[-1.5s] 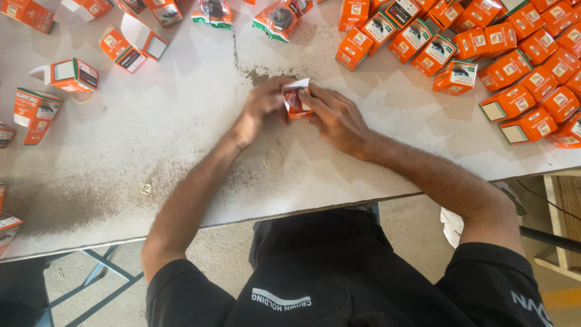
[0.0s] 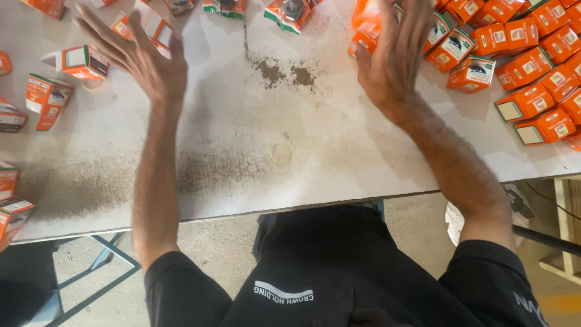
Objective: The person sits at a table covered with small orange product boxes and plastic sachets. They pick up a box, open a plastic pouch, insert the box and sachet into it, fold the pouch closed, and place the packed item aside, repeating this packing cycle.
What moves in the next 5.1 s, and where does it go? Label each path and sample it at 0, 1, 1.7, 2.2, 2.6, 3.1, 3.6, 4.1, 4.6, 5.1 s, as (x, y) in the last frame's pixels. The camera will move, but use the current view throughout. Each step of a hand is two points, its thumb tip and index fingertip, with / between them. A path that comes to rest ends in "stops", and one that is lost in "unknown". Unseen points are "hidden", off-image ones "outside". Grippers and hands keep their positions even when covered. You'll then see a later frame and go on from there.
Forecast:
small orange product box: (153, 27) (311, 91) (311, 90) (305, 89) (303, 87) (306, 90) (309, 94) (319, 65) hidden hidden
small orange product box: (179, 5) (179, 5) (179, 5) (179, 5) (179, 5) (179, 5) (179, 5) (179, 5) (299, 52) (315, 82)
orange plastic sachet: (289, 13) (266, 56) (314, 94) (307, 91) hidden hidden hidden hidden hidden hidden
orange plastic sachet: (224, 6) (224, 6) (224, 6) (224, 6) (224, 6) (224, 6) (224, 6) (224, 6) (224, 6) outside
left hand: (183, 41)/(144, 10) (277, 70)/(268, 41) (315, 94)/(313, 85) (306, 94)/(304, 75) (298, 90)/(298, 64) (312, 89)/(304, 84) (309, 104)/(308, 89) (266, 71)/(250, 46) (294, 66)/(290, 59) (244, 3)/outside
right hand: (348, 49)/(372, 7) (310, 115)/(320, 85) (312, 113)/(314, 81) (307, 114)/(317, 77) (312, 111)/(307, 81) (313, 111)/(319, 94) (313, 110)/(327, 87) (321, 84)/(334, 48) (304, 109)/(316, 55) (315, 103)/(320, 67)

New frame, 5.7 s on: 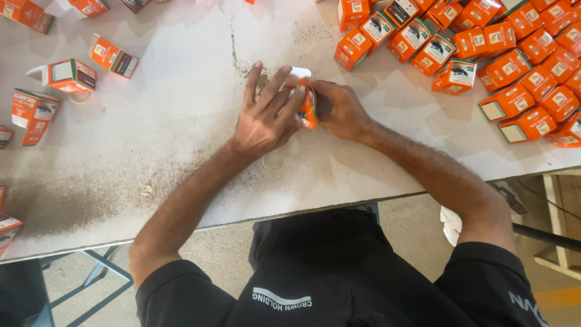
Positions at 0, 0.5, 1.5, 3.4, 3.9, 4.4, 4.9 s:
small orange product box: (113, 57) (113, 57) (113, 57) (113, 57) (299, 76) (305, 87) (310, 92)
left hand: (306, 119)/(301, 94) (295, 95)/(284, 73) (296, 95)/(296, 89) (249, 103)/(257, 75) (281, 92)/(299, 82) (284, 11)/(278, 2) (301, 107)/(304, 99)
right hand: (304, 117)/(301, 85) (301, 118)/(301, 85) (305, 115)/(299, 91) (305, 94)/(304, 65) (298, 105)/(305, 62) (307, 109)/(310, 76) (307, 112)/(307, 87)

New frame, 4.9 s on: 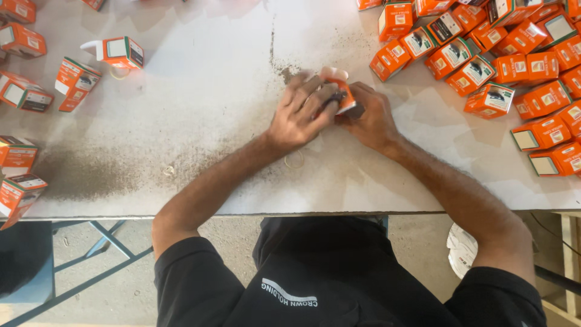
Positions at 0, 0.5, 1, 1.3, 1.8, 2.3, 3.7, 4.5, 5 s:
small orange product box: (343, 98) (340, 105) (336, 99) (332, 96) (330, 96) (321, 98) (329, 104) (369, 56) hidden
small orange product box: (122, 53) (122, 53) (122, 53) (122, 53) (122, 53) (122, 53) (122, 53) (122, 53) (328, 96)
left hand: (330, 113)/(335, 105) (311, 94)/(311, 94) (322, 112)/(329, 100) (324, 104)/(324, 98) (317, 90)/(322, 83) (311, 95)/(314, 85) (324, 114)/(329, 105) (228, 68)/(187, 39) (309, 96)/(317, 70)
right hand: (334, 118)/(338, 93) (326, 123)/(335, 95) (329, 122)/(331, 91) (323, 124)/(331, 95) (325, 122)/(336, 89) (326, 120)/(336, 90) (327, 120)/(345, 96) (357, 80)/(383, 41) (319, 121)/(339, 69)

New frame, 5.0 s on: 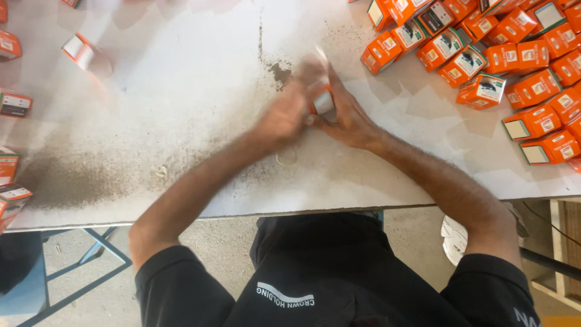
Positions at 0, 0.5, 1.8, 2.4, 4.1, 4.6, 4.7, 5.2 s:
small orange product box: (319, 91) (314, 95) (324, 101) (311, 97) (377, 35) hidden hidden hidden
small orange product box: hidden hidden hidden hidden hidden (351, 63) (352, 65) (322, 94)
orange plastic sachet: hidden hidden (317, 102) (306, 97) hidden hidden hidden hidden
right hand: (311, 117)/(329, 63) (316, 116)/(319, 85) (315, 126)/(317, 91) (322, 121)/(318, 92) (374, 63)/(387, 24) (333, 87)/(336, 58) (335, 82)/(346, 53) (324, 115)/(326, 82)

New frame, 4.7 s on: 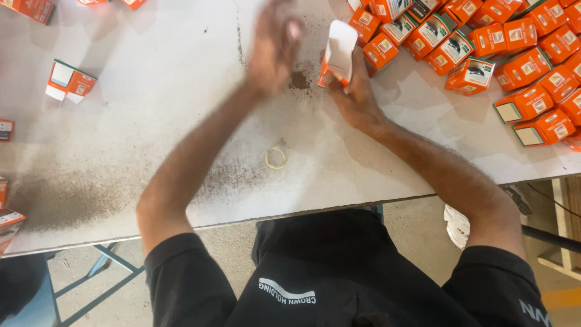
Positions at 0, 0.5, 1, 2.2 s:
small orange product box: (337, 58) (309, 90) (307, 87) (296, 85)
orange plastic sachet: hidden (272, 32) (305, 99) (294, 87)
left hand: (294, 25)/(287, 2) (261, 34)/(266, 25) (303, 105)/(305, 94) (295, 87)/(292, 77)
right hand: (321, 77)/(329, 46) (312, 111)/(312, 77) (306, 116)/(309, 82) (308, 113)/(304, 76)

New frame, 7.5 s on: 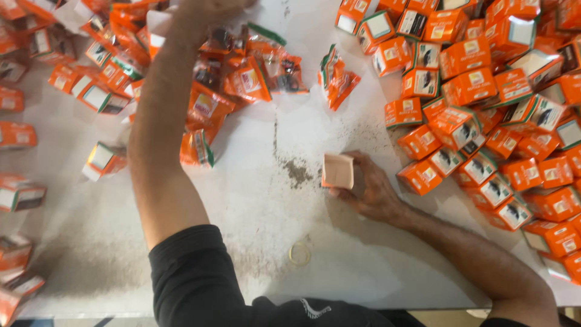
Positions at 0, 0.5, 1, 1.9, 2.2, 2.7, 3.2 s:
small orange product box: (338, 172) (332, 163) (352, 173) (358, 177) (359, 174) (347, 183) (337, 181)
orange plastic sachet: (338, 80) (338, 80) (372, 83) (347, 173) (350, 176) (344, 173) (334, 175)
bunch of orange plastic sachets: (241, 68) (229, 106) (229, 122) stops
left hand: (255, 2)/(231, 10) (331, 71)/(340, 53) (353, 87)/(382, 66) (349, 198)/(354, 182) (347, 183)/(340, 156) (348, 180)/(342, 170) (341, 180)/(335, 169)
right hand: (333, 193)/(344, 157) (331, 181)/(338, 150) (344, 194)/(378, 165) (344, 190)/(365, 167) (343, 191)/(366, 167) (337, 198)/(355, 179) (334, 201)/(354, 181)

